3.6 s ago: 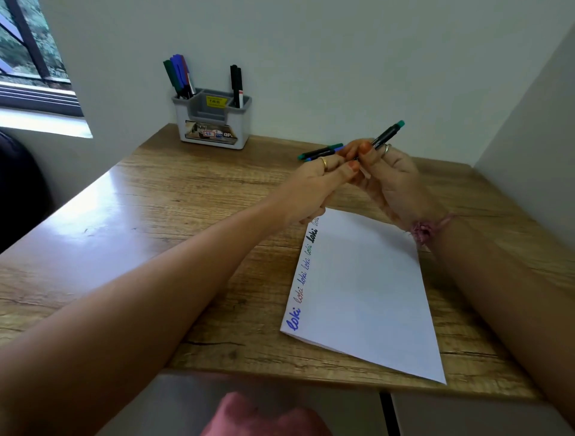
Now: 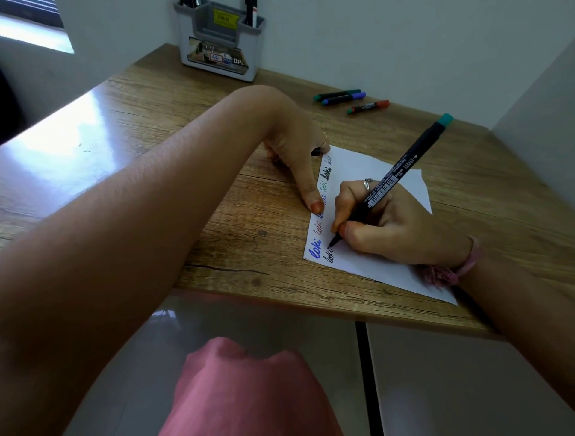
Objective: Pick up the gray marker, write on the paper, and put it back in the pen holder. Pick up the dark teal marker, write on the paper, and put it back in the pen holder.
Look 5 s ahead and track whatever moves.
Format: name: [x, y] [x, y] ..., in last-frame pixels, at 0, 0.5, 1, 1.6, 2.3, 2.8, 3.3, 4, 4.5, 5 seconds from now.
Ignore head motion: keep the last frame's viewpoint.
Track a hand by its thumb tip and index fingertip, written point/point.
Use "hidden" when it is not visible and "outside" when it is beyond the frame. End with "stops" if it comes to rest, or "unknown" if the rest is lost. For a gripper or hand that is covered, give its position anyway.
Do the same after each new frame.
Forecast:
black-capped marker: [392, 180] [413, 115] [398, 93] [386, 100] [374, 96] [359, 97] [298, 15] outside outside outside
right hand: [339, 229]/[335, 230] [363, 148]/[361, 142] [381, 86]/[369, 87] [375, 98]/[373, 100] [374, 93]/[378, 92] [373, 91]/[372, 103] [336, 155]/[330, 137] [329, 164]/[320, 144] stops

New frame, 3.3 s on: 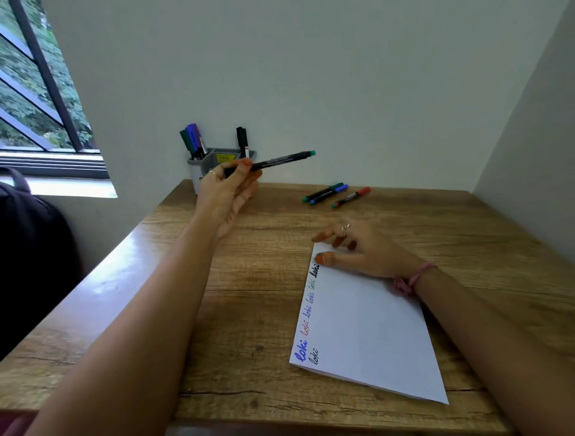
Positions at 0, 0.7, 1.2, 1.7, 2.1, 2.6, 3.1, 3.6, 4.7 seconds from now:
black-capped marker: [271, 163] [224, 128] [240, 144] stops
teal-capped marker: [323, 191] [323, 191] [323, 191] [323, 191] [323, 191] [326, 192] [302, 180] [324, 210] [355, 198]
left hand: [246, 163]/[248, 162] [219, 115]/[205, 96] [245, 143]/[232, 122] [249, 122]/[236, 108] [313, 180]/[310, 177] [304, 195]/[299, 195] [283, 176]/[280, 174] [283, 183]/[285, 184] [336, 210]/[332, 238]
right hand: [318, 258]/[313, 242] [315, 266]/[306, 249] [314, 266]/[306, 249] [314, 267]/[306, 249] [315, 266]/[306, 249] [315, 267]/[307, 250] [317, 266]/[308, 251] [352, 192]/[333, 218] [334, 198]/[322, 213]

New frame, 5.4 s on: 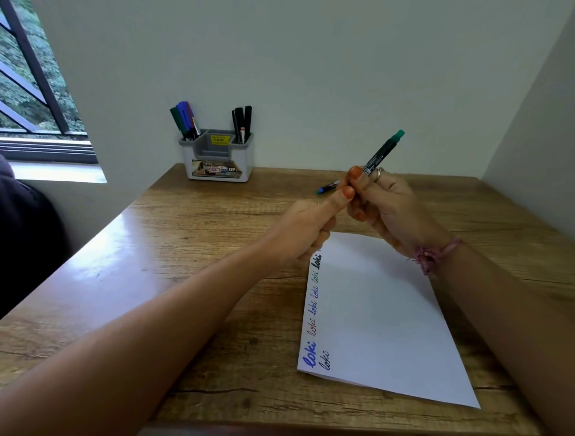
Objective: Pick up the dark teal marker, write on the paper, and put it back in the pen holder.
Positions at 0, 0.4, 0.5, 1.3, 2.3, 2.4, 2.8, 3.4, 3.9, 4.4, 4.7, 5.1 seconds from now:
teal-capped marker: [368, 168] [382, 175] [379, 180] [353, 258] [348, 264] [349, 264] [350, 261] [349, 258] [349, 254] [350, 253] [386, 216] [387, 207]
left hand: [354, 189]/[320, 220] [339, 260]/[320, 232] [329, 275]/[324, 224] [314, 289]/[315, 225] [312, 286]/[311, 227] [312, 288]/[312, 229] [310, 282]/[308, 225] [311, 283]/[310, 224] [310, 281]/[308, 223] [311, 284]/[313, 224] [325, 264]/[309, 221] [314, 215]/[304, 219]
right hand: [350, 170]/[339, 192] [366, 165]/[357, 177] [363, 169]/[353, 183] [327, 297]/[321, 291] [321, 304]/[315, 306] [324, 306]/[317, 309] [322, 302]/[319, 305] [320, 300]/[319, 301] [322, 296]/[320, 295] [322, 291]/[320, 293] [351, 228]/[344, 226] [369, 202]/[367, 202]

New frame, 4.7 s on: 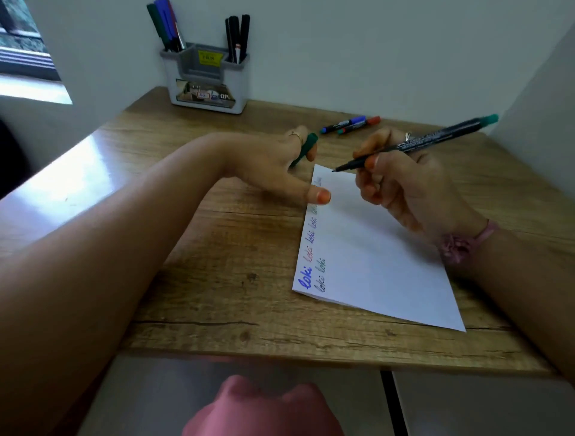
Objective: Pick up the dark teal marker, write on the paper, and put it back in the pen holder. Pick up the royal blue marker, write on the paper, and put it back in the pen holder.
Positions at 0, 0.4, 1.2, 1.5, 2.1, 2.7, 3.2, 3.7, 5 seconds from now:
teal-capped marker: [416, 144] [410, 141] [371, 141] [365, 136] [336, 113] outside [226, 27] [231, 39] [231, 39]
blue-capped marker: [343, 124] [343, 124] [343, 124] [343, 124] [343, 124] [343, 124] [343, 124] [343, 124] [320, 99]
left hand: [334, 200]/[314, 157] [324, 147]/[310, 152] [331, 142]/[343, 123] [331, 132]/[344, 109] [302, 74]/[298, 65] outside [230, 6]/outside [248, 15]/outside [292, 59]/[292, 62]
right hand: [368, 161]/[362, 156] [389, 135]/[389, 133] [385, 138]/[370, 129] [383, 137]/[374, 138] [356, 155]/[343, 141] [332, 201]/[307, 179] stops

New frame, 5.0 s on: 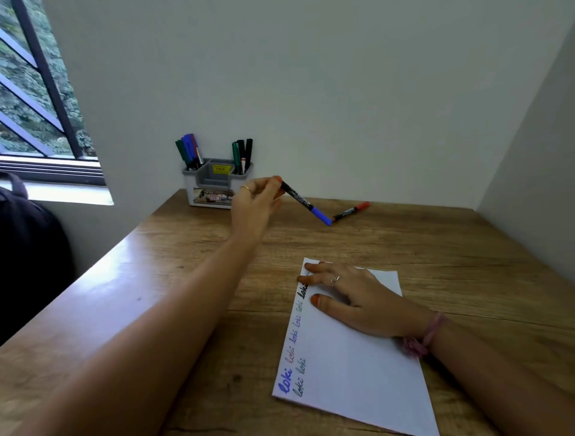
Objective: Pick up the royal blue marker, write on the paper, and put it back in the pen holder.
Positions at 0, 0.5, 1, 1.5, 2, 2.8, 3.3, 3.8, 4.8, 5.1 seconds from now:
blue-capped marker: [305, 202] [304, 245] [342, 260] [359, 238] [365, 237] [341, 295] [334, 291] [331, 294] [332, 290] [331, 289]
left hand: [277, 180]/[278, 181] [290, 198]/[295, 200] [339, 224]/[352, 246] [352, 253]/[356, 264] [358, 250]/[363, 259] [296, 324]/[316, 270] [297, 320]/[314, 266] stops
right hand: [311, 296]/[294, 275] [327, 254]/[316, 255] [340, 250]/[337, 261] [351, 237]/[332, 234] [355, 236]/[338, 234] [319, 305]/[298, 305] [307, 330]/[305, 328] [303, 332]/[303, 335] [307, 325]/[297, 326] [308, 324]/[300, 328]

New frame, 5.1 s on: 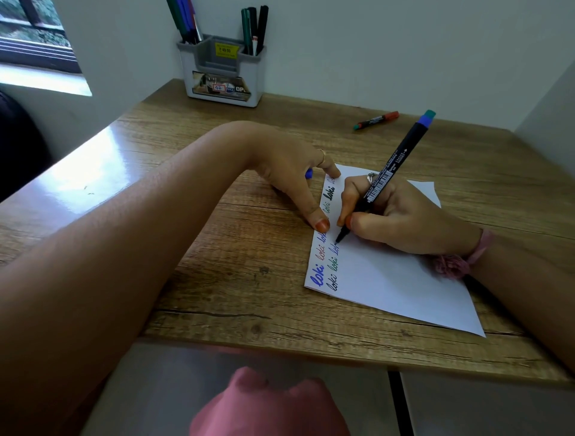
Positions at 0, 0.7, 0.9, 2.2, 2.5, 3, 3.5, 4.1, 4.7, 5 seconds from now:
blue-capped marker: [385, 176] [385, 174] [384, 175] [402, 143] [395, 137] [374, 108] [374, 105] [263, 37] outside [251, 25]
left hand: [328, 217]/[343, 170] [327, 218]/[342, 171] [327, 219]/[343, 172] [338, 157]/[354, 129] [352, 135]/[357, 118] [356, 86]/[353, 71] [358, 77]/[361, 50] outside outside [260, 6]/outside
right hand: [344, 220]/[338, 222] [345, 219]/[336, 218] [342, 218]/[335, 218] [388, 140]/[386, 131] [411, 134]/[385, 124] [402, 125]/[398, 131] [393, 126]/[389, 132] [350, 204]/[333, 176] [351, 203]/[334, 173] [353, 203]/[335, 171]

